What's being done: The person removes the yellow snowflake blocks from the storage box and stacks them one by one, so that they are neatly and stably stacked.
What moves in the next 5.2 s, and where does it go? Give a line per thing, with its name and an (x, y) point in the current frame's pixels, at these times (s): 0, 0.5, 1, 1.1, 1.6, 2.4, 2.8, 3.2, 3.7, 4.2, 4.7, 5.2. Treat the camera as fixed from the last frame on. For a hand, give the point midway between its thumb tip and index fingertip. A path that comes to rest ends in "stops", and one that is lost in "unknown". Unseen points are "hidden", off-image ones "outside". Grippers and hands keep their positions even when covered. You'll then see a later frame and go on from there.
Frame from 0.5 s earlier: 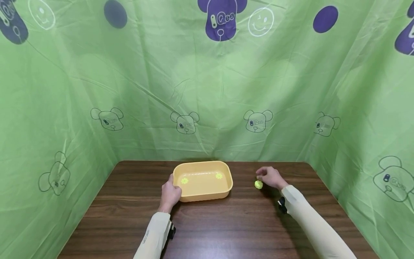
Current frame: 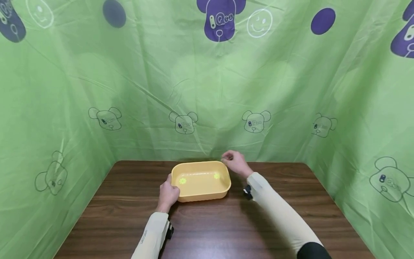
yellow snowflake block: (182, 181) (182, 181) (182, 181) (182, 181) (183, 183) (203, 167) (231, 162) (252, 174) (257, 181) stops
right hand: (221, 160) (185, 179) (182, 184) (183, 184) (182, 186) (202, 168) (231, 162) (253, 173) (256, 181) stops

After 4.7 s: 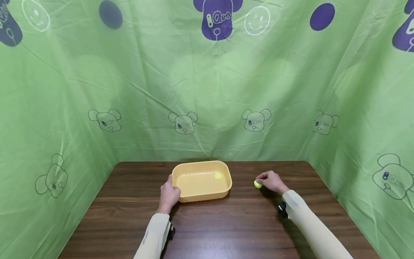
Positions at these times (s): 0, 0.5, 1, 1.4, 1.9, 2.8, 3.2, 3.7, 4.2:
yellow snowflake block: (218, 176) (218, 176) (218, 176) (218, 176) hidden hidden (207, 184) (237, 157) (256, 178)
right hand: (257, 182) (256, 182) (248, 171) (228, 164) (210, 169) (211, 183) (207, 181) (236, 156) (256, 176)

